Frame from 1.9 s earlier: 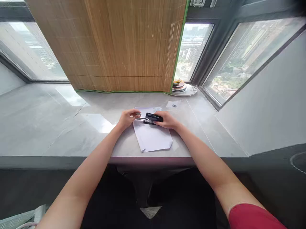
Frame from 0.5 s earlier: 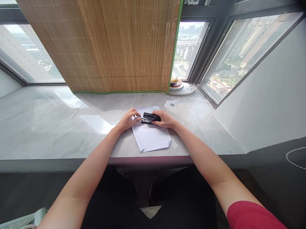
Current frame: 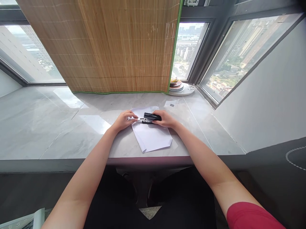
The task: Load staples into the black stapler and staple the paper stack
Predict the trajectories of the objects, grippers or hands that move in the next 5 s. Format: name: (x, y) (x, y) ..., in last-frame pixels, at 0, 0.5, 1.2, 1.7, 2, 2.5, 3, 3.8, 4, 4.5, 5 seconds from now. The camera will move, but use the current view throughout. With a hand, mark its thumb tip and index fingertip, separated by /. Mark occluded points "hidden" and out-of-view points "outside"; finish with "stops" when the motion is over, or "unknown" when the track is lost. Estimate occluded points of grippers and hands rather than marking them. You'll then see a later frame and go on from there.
black stapler: (152, 118) (148, 121) (169, 108) (165, 111) (164, 112) (162, 111) (160, 113) (160, 113) (159, 114) (163, 112) (168, 105)
white paper stack: (151, 132) (151, 132) (147, 128) (143, 129) (143, 128) (147, 131) (142, 131) stops
left hand: (139, 119)/(139, 119) (145, 124)/(140, 120) (130, 112)/(130, 112) (129, 109)/(127, 111) (127, 109)/(127, 111) (149, 127)/(155, 119) (149, 130)/(156, 120) (149, 130)/(156, 119) (149, 130)/(156, 119) (147, 129)/(155, 120) (146, 127)/(153, 120)
right hand: (153, 121)/(153, 119) (146, 125)/(146, 122) (171, 110)/(169, 106) (166, 114)/(162, 109) (164, 115)/(161, 110) (159, 113)/(155, 109) (158, 114)/(153, 111) (158, 115)/(153, 112) (157, 115)/(153, 113) (161, 111)/(156, 109) (168, 108)/(169, 105)

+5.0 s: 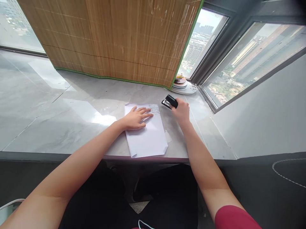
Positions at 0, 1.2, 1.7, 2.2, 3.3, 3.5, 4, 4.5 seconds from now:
black stapler: (170, 102) (140, 113) (148, 117) (176, 123) stops
white paper stack: (145, 129) (145, 129) (152, 129) (175, 130) (166, 130) (146, 128) (131, 128) (156, 127)
left hand: (145, 124)/(153, 117) (116, 96)/(113, 100) (117, 97)/(115, 100) (119, 98)/(117, 102) (118, 97)/(114, 101) (110, 95)/(110, 100) (107, 95)/(107, 99) (107, 94)/(108, 99)
right hand: (171, 106)/(172, 103) (176, 108)/(177, 116) (150, 122)/(148, 114) (196, 111)/(193, 119) (163, 106)/(162, 103) (146, 104)/(145, 99) (129, 101)/(127, 96) (168, 106)/(167, 112)

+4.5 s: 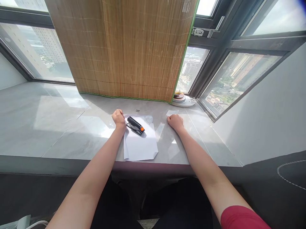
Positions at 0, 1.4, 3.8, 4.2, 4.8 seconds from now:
black stapler: (136, 126) (158, 125) stops
left hand: (120, 110)/(120, 114) (149, 130)/(147, 126) (149, 131)/(145, 130) (149, 131)/(145, 130) (147, 131)/(145, 128)
right hand: (170, 118)/(170, 123) (161, 128)/(161, 125) unknown

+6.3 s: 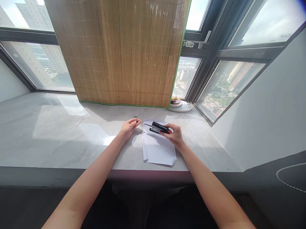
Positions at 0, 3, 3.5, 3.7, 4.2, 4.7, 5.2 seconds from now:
black stapler: (161, 129) (158, 135) (158, 135) (158, 135) (155, 134) (157, 135) (160, 131)
strip of staples: (135, 117) (135, 117) (134, 117) (133, 117) (131, 115) (146, 123) hidden
left hand: (138, 122)/(138, 120) (132, 118)/(134, 119) (131, 119)/(133, 118) (131, 119)/(134, 118) (132, 116)/(133, 117) (148, 124)/(148, 123) (153, 130)/(152, 130)

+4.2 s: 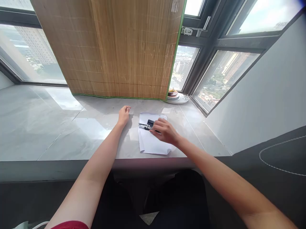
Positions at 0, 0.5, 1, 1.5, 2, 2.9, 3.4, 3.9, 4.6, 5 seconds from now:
black stapler: (153, 126) (155, 127) (158, 123) (159, 123) (158, 127) (177, 119) (174, 121) stops
white paper stack: (154, 134) (154, 134) (154, 134) (154, 134) (154, 134) (155, 135) (154, 134) (149, 134) (151, 140) (153, 138)
strip of staples: (129, 108) (144, 115) hidden hidden hidden hidden hidden hidden hidden hidden
left hand: (130, 108)/(131, 109) (147, 116)/(147, 115) (151, 122)/(150, 121) (151, 123)/(151, 121) (154, 129)/(151, 123) (148, 119)/(149, 115) (144, 116)/(147, 115) (146, 118)/(147, 113) (146, 116)/(148, 117) (161, 135)/(164, 128)
right hand: (150, 133)/(153, 135) (156, 131)/(155, 124) (159, 126)/(160, 122) (161, 125)/(161, 121) (162, 127)/(161, 123) (178, 120)/(178, 116) (176, 122)/(172, 116) (173, 121)/(170, 117) stops

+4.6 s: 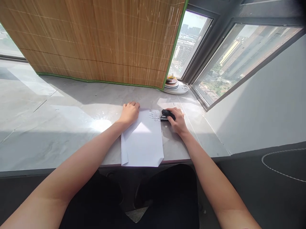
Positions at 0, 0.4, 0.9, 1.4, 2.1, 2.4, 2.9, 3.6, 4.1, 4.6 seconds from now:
black stapler: (167, 116) (168, 116) (165, 116) (164, 117) (162, 116) (161, 116) (172, 112) (140, 120) (143, 123) (143, 122)
left hand: (137, 109)/(140, 109) (154, 133)/(159, 123) (156, 132)/(161, 123) (154, 132)/(158, 123) (155, 132)/(162, 124) (155, 132)/(161, 124) (155, 130)/(159, 118) (118, 88)/(116, 100) (115, 87)/(114, 99) (117, 89)/(115, 100)
right hand: (168, 117)/(165, 112) (169, 117)/(165, 111) (165, 116)/(159, 107) (164, 116)/(157, 108) (163, 118)/(155, 110) (162, 120)/(154, 113) (173, 114)/(173, 108) (141, 125)/(140, 118) (174, 114)/(176, 122) (145, 127)/(142, 121)

